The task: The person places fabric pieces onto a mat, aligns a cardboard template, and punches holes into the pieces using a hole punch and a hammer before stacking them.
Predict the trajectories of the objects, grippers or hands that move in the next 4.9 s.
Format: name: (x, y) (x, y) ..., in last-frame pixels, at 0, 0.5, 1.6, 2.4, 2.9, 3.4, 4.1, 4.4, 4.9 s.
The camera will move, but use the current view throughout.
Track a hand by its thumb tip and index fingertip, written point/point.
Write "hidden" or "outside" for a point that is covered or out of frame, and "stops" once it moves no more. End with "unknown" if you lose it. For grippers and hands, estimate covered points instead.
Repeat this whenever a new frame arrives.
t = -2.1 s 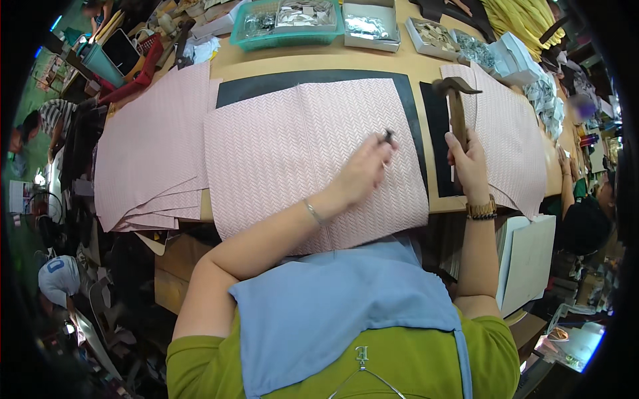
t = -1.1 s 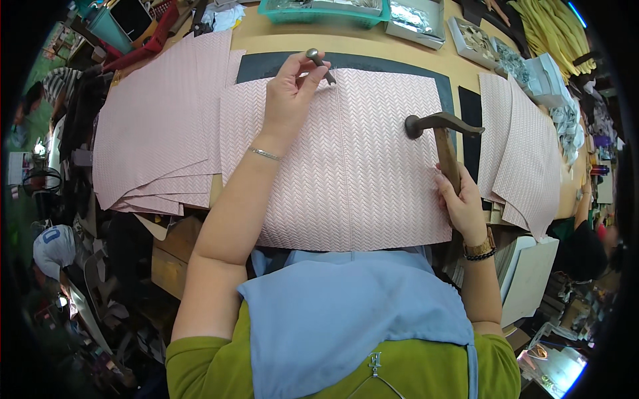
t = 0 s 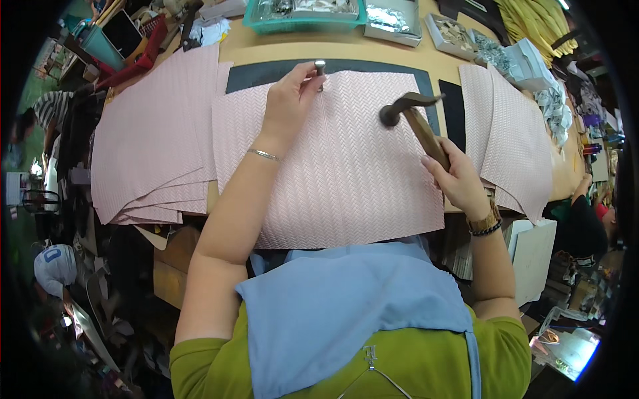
wooden-handled hammer: (418, 123) (358, 64) (501, 100) (506, 114) (421, 131) (425, 131) (425, 129) (424, 129) (420, 100)
metal hole punch: (321, 75) (319, 80) (160, 125) (381, 141) (284, 54) (306, 67) (309, 68) (314, 68) (319, 67)
pink woven fabric sheet: (332, 160) (332, 160) (388, 148) (516, 140) stops
pink woven fabric sheet: (150, 128) (150, 128) (150, 128) (314, 161) (328, 159) stops
left hand: (322, 79)/(320, 67) (323, 81)/(320, 70) (173, 119)/(157, 122) (398, 151)/(395, 133) (288, 51)/(290, 38) (306, 68)/(303, 52) (310, 69)/(306, 53) (315, 71)/(311, 55) (321, 72)/(319, 58)
right hand: (426, 159)/(429, 147) (377, 107)/(378, 92) (489, 135)/(501, 120) (496, 139)/(498, 131) (422, 163)/(429, 152) (424, 161)/(430, 152) (424, 161)/(430, 152) (424, 161)/(431, 152) (425, 138)/(429, 128)

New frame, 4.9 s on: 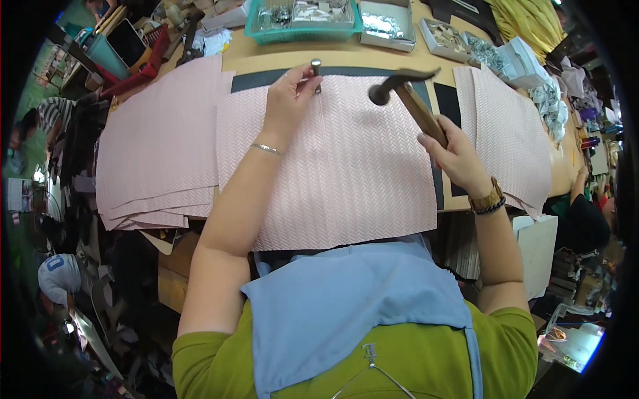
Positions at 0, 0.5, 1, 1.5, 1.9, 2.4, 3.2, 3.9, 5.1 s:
wooden-handled hammer: (413, 102) (352, 64) (420, 114) (564, 109) (570, 137) (452, 127) (452, 137) (461, 144) (385, 92)
metal hole punch: (316, 75) (316, 83) (239, 72) (196, 131) (193, 127) (309, 126) (376, 116) (259, 249) (321, 67)
pink woven fabric sheet: (327, 163) (327, 163) (334, 160) (454, 142) (518, 138) stops
pink woven fabric sheet: (157, 132) (157, 132) (157, 132) (157, 132) (157, 132) (261, 142) (333, 153) (337, 156) (338, 160)
left hand: (319, 79)/(316, 66) (320, 81)/(316, 72) (242, 62)/(243, 64) (215, 132)/(200, 125) (205, 127)/(197, 124) (322, 132)/(324, 124) (393, 127)/(383, 124) (268, 239)/(269, 235) (322, 65)/(315, 52)
right hand: (420, 138)/(424, 129) (372, 98)/(372, 85) (407, 150)/(428, 137) (545, 131)/(549, 125) (560, 146)/(563, 150) (443, 158)/(441, 152) (432, 172)/(441, 159) (447, 175)/(453, 165) (394, 120)/(403, 122)

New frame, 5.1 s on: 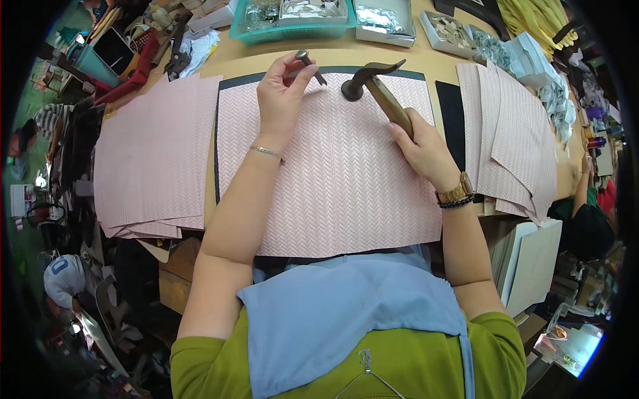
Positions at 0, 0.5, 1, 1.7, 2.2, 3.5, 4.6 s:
wooden-handled hammer: (383, 95) (384, 96) (384, 97) (359, 50) (380, 54) (433, 118) (598, 157)
metal hole punch: (313, 68) (317, 69) (323, 70) (327, 80) (328, 67) (163, 141) (168, 138)
pink woven fabric sheet: (329, 168) (329, 168) (329, 168) (329, 168) (329, 168) (337, 163) (534, 159)
pink woven fabric sheet: (147, 155) (147, 155) (147, 155) (147, 155) (147, 155) (147, 155) (162, 155)
left hand: (313, 66)/(305, 52) (319, 68)/(310, 54) (328, 71)/(318, 54) (332, 76)/(326, 67) (332, 70)/(325, 65) (183, 141)/(161, 137) (178, 139)/(185, 128)
right hand: (392, 126)/(403, 127) (392, 127)/(403, 127) (392, 127)/(402, 125) (388, 81)/(398, 75) (398, 93)/(408, 87) (423, 151)/(441, 145) (588, 159)/(594, 158)

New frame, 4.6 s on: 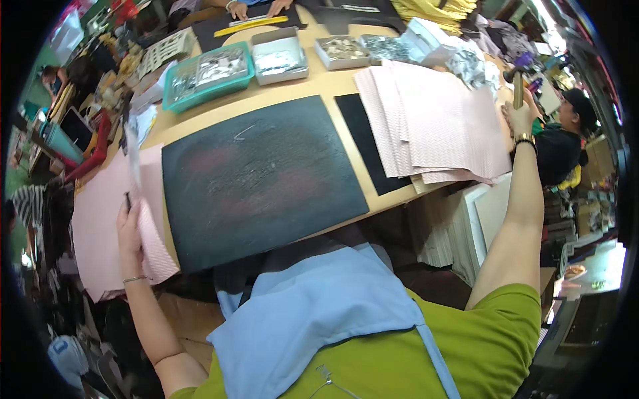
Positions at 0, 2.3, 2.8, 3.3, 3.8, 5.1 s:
wooden-handled hammer: (518, 88) (364, 136) (364, 136) (364, 136) (364, 136) (263, 88)
metal hole punch: (128, 201) (225, 154) (224, 118) (229, 120) stops
pink woven fabric sheet: (454, 125) (444, 114) stops
pink woven fabric sheet: (125, 214) (255, 193) stops
left hand: (135, 200)/(140, 192) (230, 156)/(224, 150) (221, 118)/(222, 108) (230, 121)/(226, 112) (236, 120)/(230, 111) (236, 121)/(231, 115)
right hand: (509, 96)/(516, 92) (257, 153)/(253, 137) (253, 164)/(253, 139) (252, 164)/(254, 139) (255, 163)/(255, 138) (282, 115)/(287, 104)

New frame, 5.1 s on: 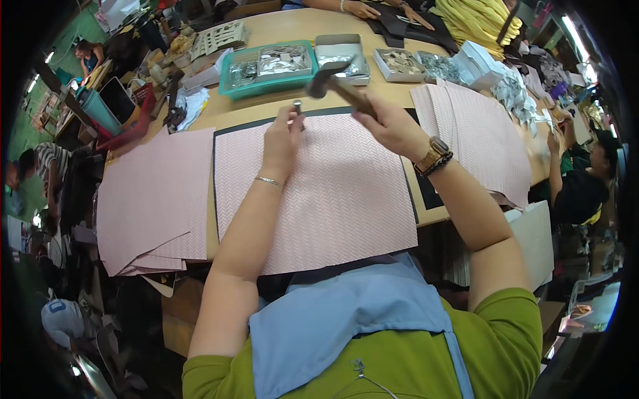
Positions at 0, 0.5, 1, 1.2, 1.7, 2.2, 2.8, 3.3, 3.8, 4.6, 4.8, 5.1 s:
wooden-handled hammer: (344, 90) (419, 126) stops
metal hole punch: (299, 114) (250, 117) (158, 192) (157, 187) (186, 173) (242, 178) (387, 190) (225, 204) (205, 190) (273, 119) (276, 122) (285, 126)
pink woven fabric sheet: (318, 195) (318, 195) (373, 163) (477, 134) stops
pink woven fabric sheet: (142, 199) (142, 199) (142, 199) (142, 199) (182, 191) (224, 197) (319, 205) (319, 200) (309, 200) (314, 203) stops
left hand: (303, 117)/(297, 110) (249, 108)/(250, 108) (175, 187)/(155, 187) (167, 183)/(155, 184) (196, 179)/(201, 169) (255, 179)/(258, 169) (400, 193)/(397, 189) (231, 202)/(216, 191) (216, 190)/(207, 188) (267, 110)/(272, 103) (275, 118)/(271, 109) (287, 124)/(282, 116)
right hand: (355, 120)/(359, 109) (388, 156)/(399, 135) (448, 122)/(447, 107) (533, 114)/(535, 106) (457, 118)/(464, 100) (318, 122)/(317, 114) (455, 129)/(444, 128) (395, 166)/(403, 149) (396, 171)/(399, 151) (318, 176)/(317, 147) stops

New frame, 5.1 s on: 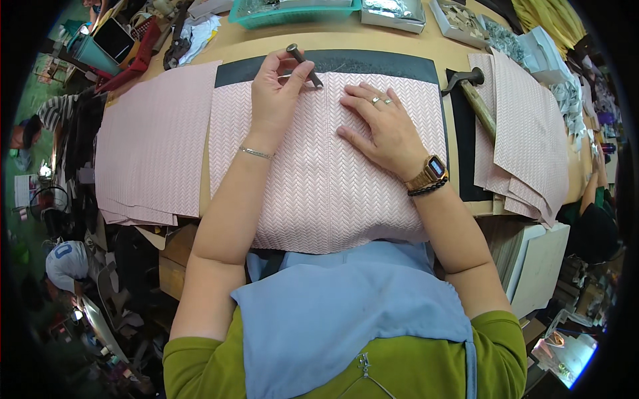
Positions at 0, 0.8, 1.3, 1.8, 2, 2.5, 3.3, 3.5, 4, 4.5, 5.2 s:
wooden-handled hammer: (475, 100) (475, 100) (475, 100) (475, 100) (475, 100) (471, 99) (395, 12) (381, 37) (473, 95) (485, 111) (485, 111)
metal hole punch: (306, 66) (307, 63) (315, 68) (316, 68) (321, 69) (327, 70) (328, 72) (330, 69) (278, 59) (211, 49) (173, 141)
pink woven fabric sheet: (329, 163) (329, 163) (329, 163) (329, 163) (329, 163) (329, 163) (329, 163) (329, 163) (329, 163) (330, 160) (531, 130)
left hand: (308, 63)/(303, 53) (312, 67)/(301, 50) (319, 72)/(312, 54) (321, 74)/(312, 53) (324, 76)/(318, 57) (328, 76)/(322, 54) (328, 78)/(325, 68) (330, 77)/(327, 67) (280, 55)/(279, 49) (230, 38)/(225, 44) (192, 143)/(177, 135)
right hand: (343, 129)/(348, 100) (341, 132)/(342, 100) (341, 131)/(341, 99) (341, 131)/(342, 101) (341, 131)/(342, 100) (469, 106)/(478, 92) (403, 68)/(408, 55) (389, 72)/(392, 60) (475, 109)/(486, 98) (420, 154)/(433, 124) (531, 143)/(540, 130)

